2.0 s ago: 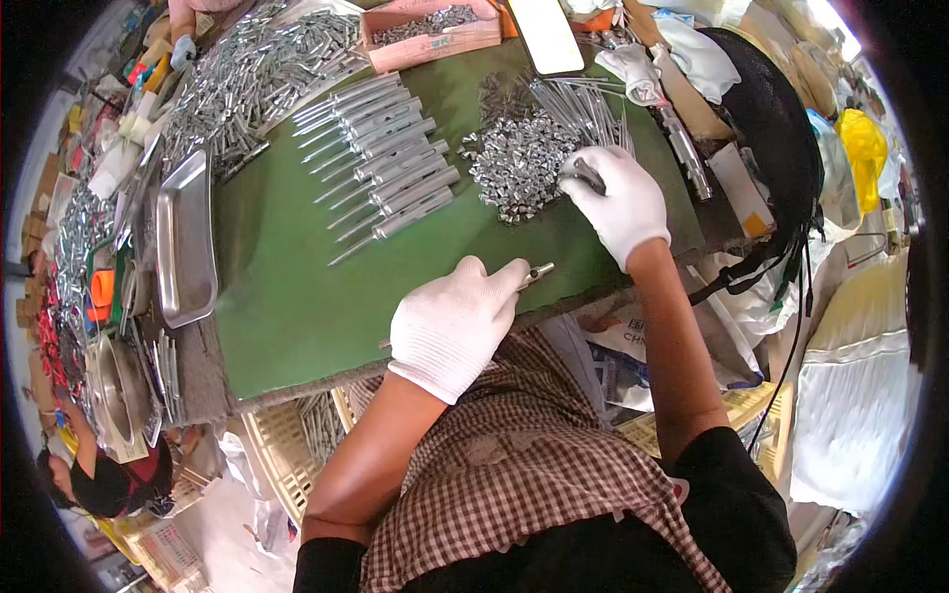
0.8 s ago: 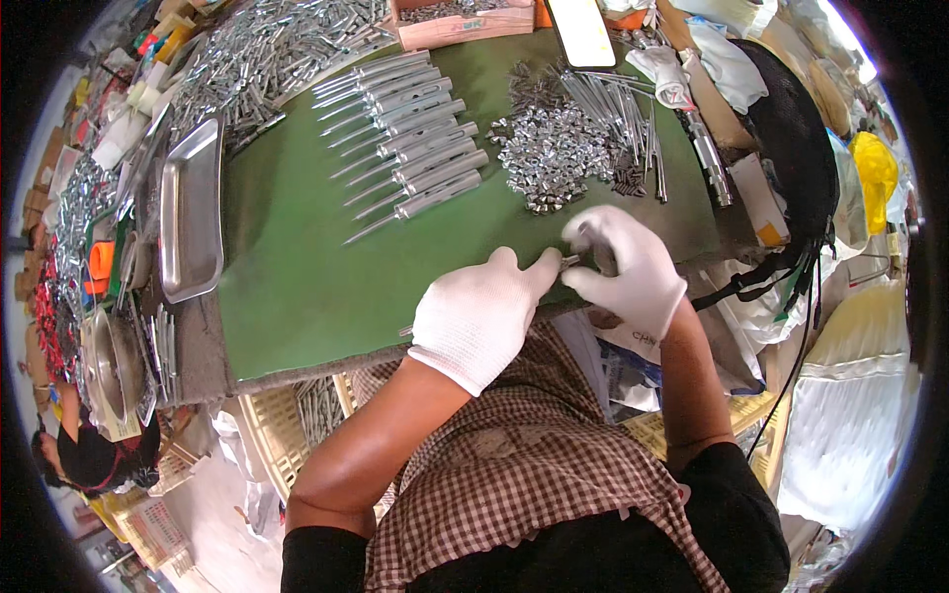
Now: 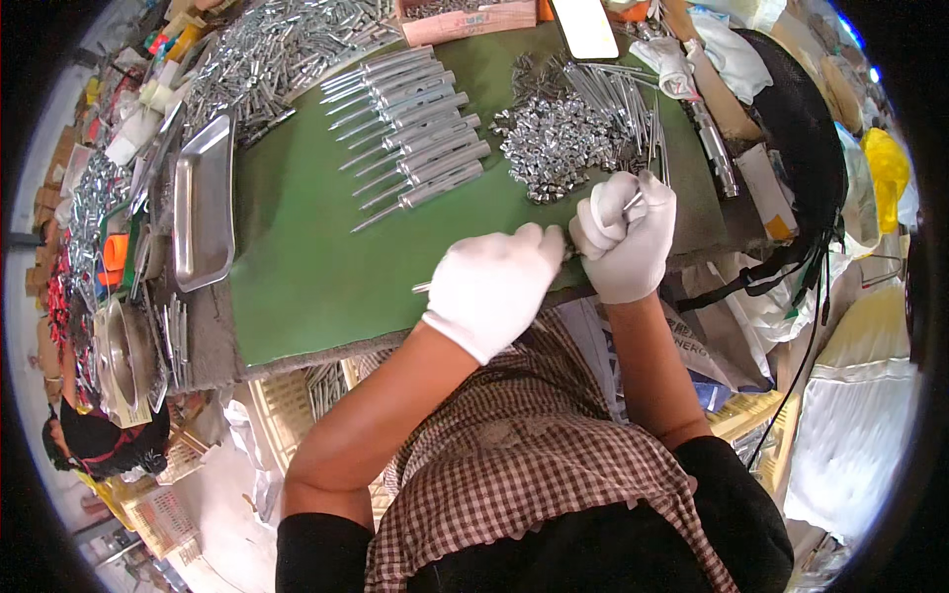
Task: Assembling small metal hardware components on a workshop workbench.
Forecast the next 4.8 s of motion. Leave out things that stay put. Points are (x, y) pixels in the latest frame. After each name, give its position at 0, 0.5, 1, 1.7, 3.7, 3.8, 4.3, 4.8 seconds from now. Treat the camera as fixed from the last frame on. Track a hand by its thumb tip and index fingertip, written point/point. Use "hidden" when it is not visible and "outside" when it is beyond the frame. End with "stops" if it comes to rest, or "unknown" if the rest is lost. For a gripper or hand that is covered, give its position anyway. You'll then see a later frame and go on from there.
steel tube with thin rod: (423, 194) (423, 194) (449, 239) (476, 280) (492, 278) stops
small metal hand tool: (629, 205) (593, 221) (593, 242) (589, 249) (620, 174) (620, 182) (576, 263) (605, 221)
left hand: (544, 261)/(547, 243) (408, 277)/(410, 239) (476, 243)/(480, 219) (503, 279)/(529, 256) (527, 271)/(538, 253) (526, 271)/(537, 253) (529, 274)/(535, 251) (531, 272)/(552, 246)
right hand: (657, 164)/(626, 229) (597, 186)/(559, 176) (581, 229)/(550, 230) (559, 259)/(560, 257) (601, 180)/(610, 168) (605, 192)/(612, 182) (571, 264)/(572, 252) (578, 230)/(570, 210)

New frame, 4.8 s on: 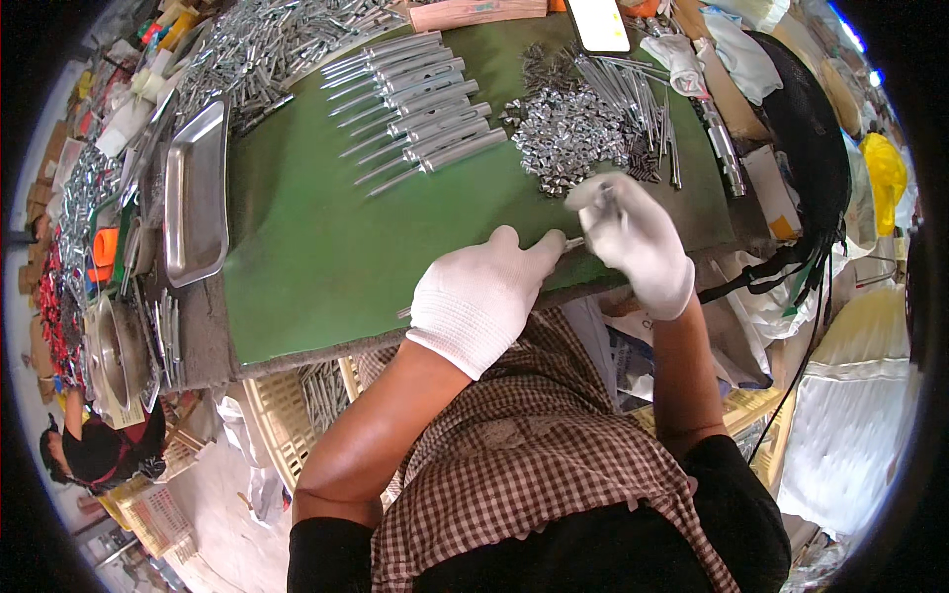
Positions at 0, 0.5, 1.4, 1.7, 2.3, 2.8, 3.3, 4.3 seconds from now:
steel tube with thin rod: (440, 159) (440, 159) (440, 159) (444, 181) (477, 266) (489, 272) stops
small metal hand tool: (611, 215) (611, 231) (618, 219) (632, 233) (591, 233) (600, 236) (610, 195) (590, 194)
left hand: (534, 267)/(554, 240) (538, 269)/(530, 256) (454, 206)/(459, 168) (474, 175)/(461, 166) (512, 274)/(526, 236) (513, 267)/(536, 240) (526, 262)/(537, 238) (531, 267)/(536, 246)
right hand: (584, 224)/(574, 203) (636, 187)/(596, 247) (628, 175)/(585, 177) (623, 220)/(589, 211) (569, 230)/(561, 237) (576, 243)/(579, 236) (598, 202)/(608, 191) (576, 197)/(584, 183)

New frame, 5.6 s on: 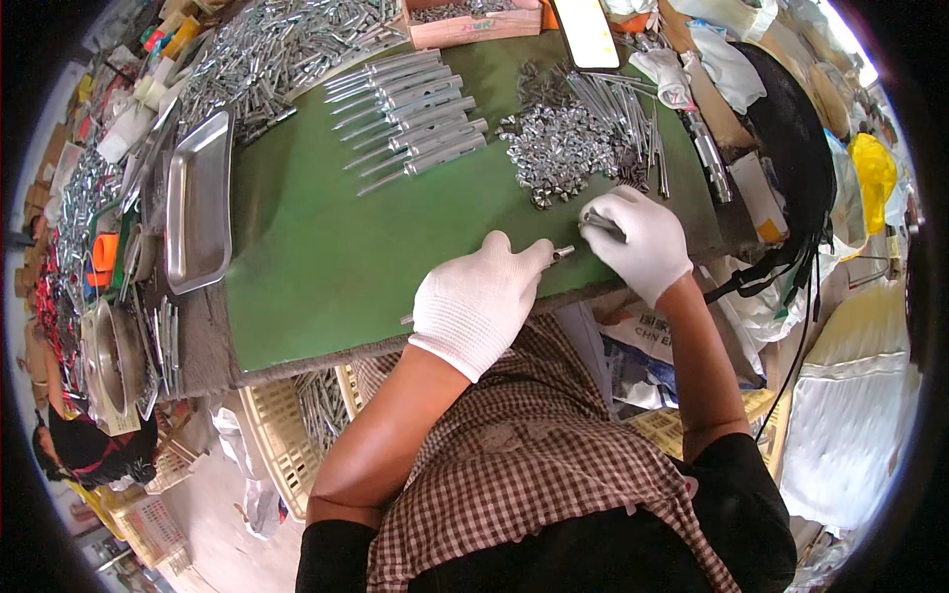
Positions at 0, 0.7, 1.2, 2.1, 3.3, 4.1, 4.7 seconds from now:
steel tube with thin rod: (426, 163) (426, 163) (426, 163) (426, 163) (430, 189) (477, 251) (483, 262)
small metal hand tool: (603, 225) (581, 254) (614, 216) (580, 223) hidden (604, 241) (600, 235)
left hand: (528, 275)/(536, 250) (527, 278)/(538, 249) (525, 276)/(539, 253) (391, 287)/(390, 260) (465, 178)/(460, 166) (519, 265)/(515, 234) (513, 262)/(535, 239)
right hand: (589, 230)/(591, 218) (569, 256)/(583, 246) (639, 171)/(603, 232) (586, 189)/(551, 165) (626, 37)/(616, 14) (572, 227)/(544, 228) (566, 243)/(567, 236)

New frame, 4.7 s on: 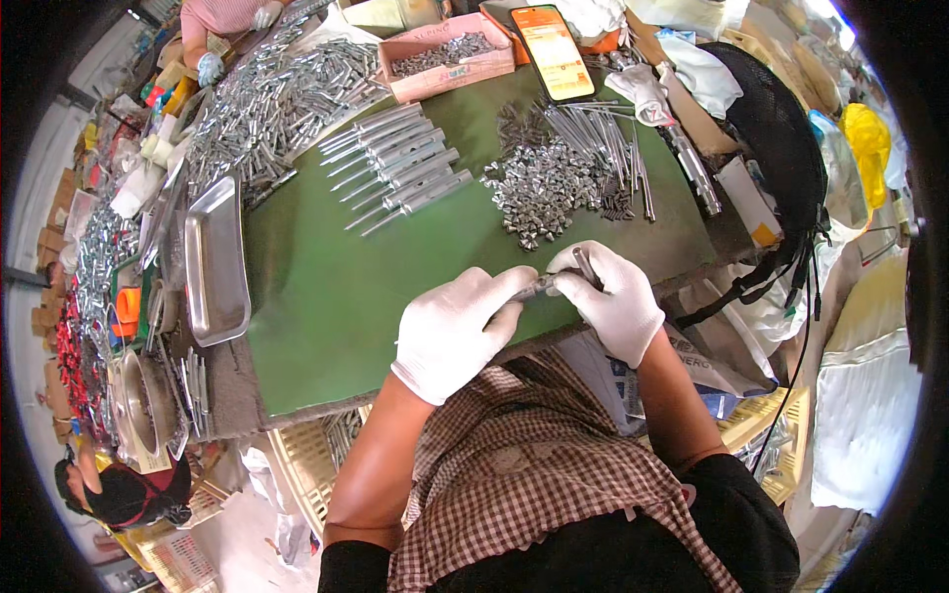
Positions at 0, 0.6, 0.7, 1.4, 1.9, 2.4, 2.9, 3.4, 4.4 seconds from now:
steel tube with thin rod: (476, 308) (489, 321) (489, 321) (487, 321) (490, 320) (487, 322) (491, 321) (492, 319) hidden
small metal hand tool: (587, 268) (579, 155) (573, 152) (570, 288) (612, 196) (571, 289) (586, 259) (595, 266) (618, 173)
left hand: (506, 304)/(523, 281) (518, 309)/(528, 292) (518, 308)/(528, 291) (524, 308)/(531, 289) (522, 307)/(530, 291) (525, 308)/(529, 289) (524, 310)/(535, 285) (532, 305)/(529, 291) (446, 212)/(441, 186)
right hand: (555, 280)/(556, 273) (569, 162)/(582, 150) (568, 166)/(577, 156) (557, 294)/(560, 282) (596, 209)/(607, 193) (563, 293)/(566, 281) (551, 278)/(559, 271) (592, 236)/(572, 286) (599, 175)/(585, 145)

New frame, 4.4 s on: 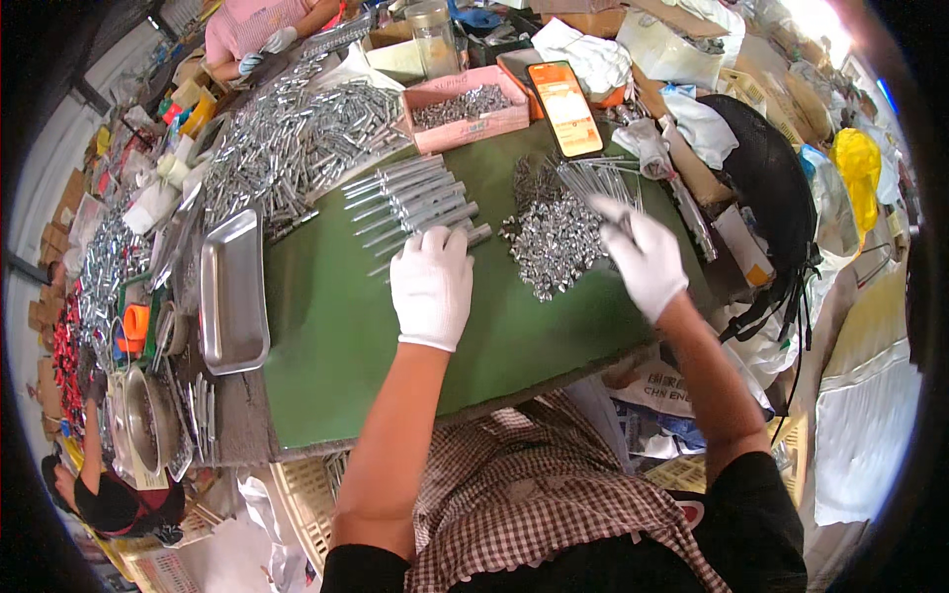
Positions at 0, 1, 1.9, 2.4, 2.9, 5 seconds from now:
steel tube with thin rod: (439, 254) (428, 276) (482, 360) (493, 359) (496, 366) (503, 366)
small metal hand tool: (624, 227) hidden (586, 328) (590, 327) (605, 322) (578, 333)
left hand: (463, 261)/(459, 235) (461, 272)/(449, 248) (526, 368)/(521, 338) (519, 356)/(536, 333) (526, 359)/(539, 341) (532, 358)/(546, 330)
right hand: (607, 229)/(594, 200) (598, 294)/(579, 273) (560, 328)/(553, 354) (562, 341)/(563, 325) (577, 333)/(572, 315) (568, 339)/(574, 329)

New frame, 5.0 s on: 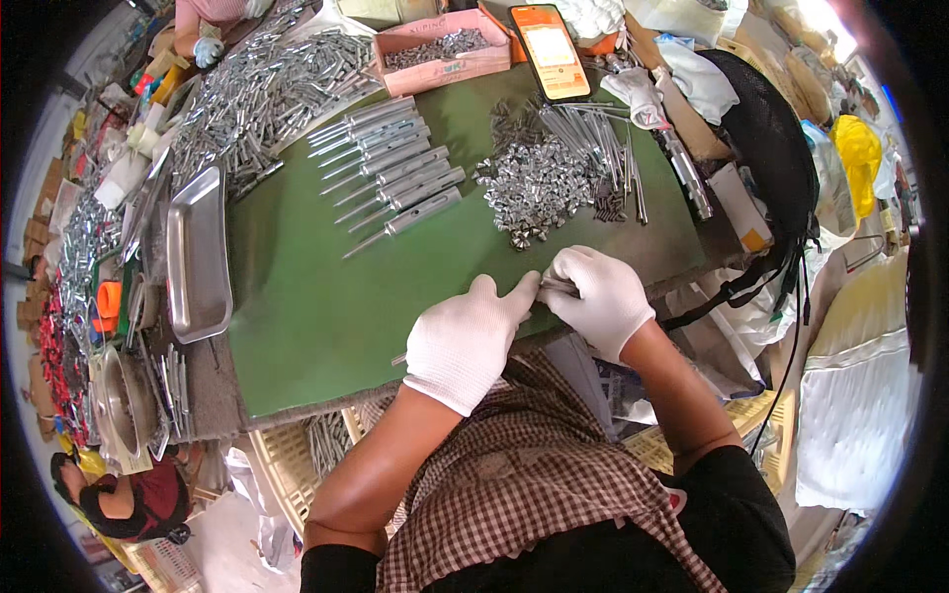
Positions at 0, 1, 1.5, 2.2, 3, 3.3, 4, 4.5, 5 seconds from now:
steel tube with thin rod: (477, 320) (497, 311) hidden hidden hidden hidden hidden hidden hidden
steel tube with thin rod: (406, 219) (406, 219) (406, 219) (406, 219) (413, 232) (413, 234) (420, 227) (418, 232) (401, 296)
small metal hand tool: (560, 286) (591, 264) hidden hidden hidden hidden hidden hidden (581, 282)
left hand: (510, 312)/(526, 282) (530, 299)/(520, 281) (298, 479)/(277, 465) (407, 251)/(407, 222) (427, 237)/(420, 222) (430, 233)/(422, 221) (443, 222)/(430, 214) (441, 228)/(433, 215) (440, 291)/(433, 271)
right hand: (549, 292)/(556, 281) (600, 228)/(565, 277) (582, 119)/(573, 89) (604, 106)/(597, 81) (599, 102)/(595, 94) (532, 374)/(551, 363) (509, 359)/(517, 342) (615, 315)/(630, 308) (554, 290)/(541, 264)

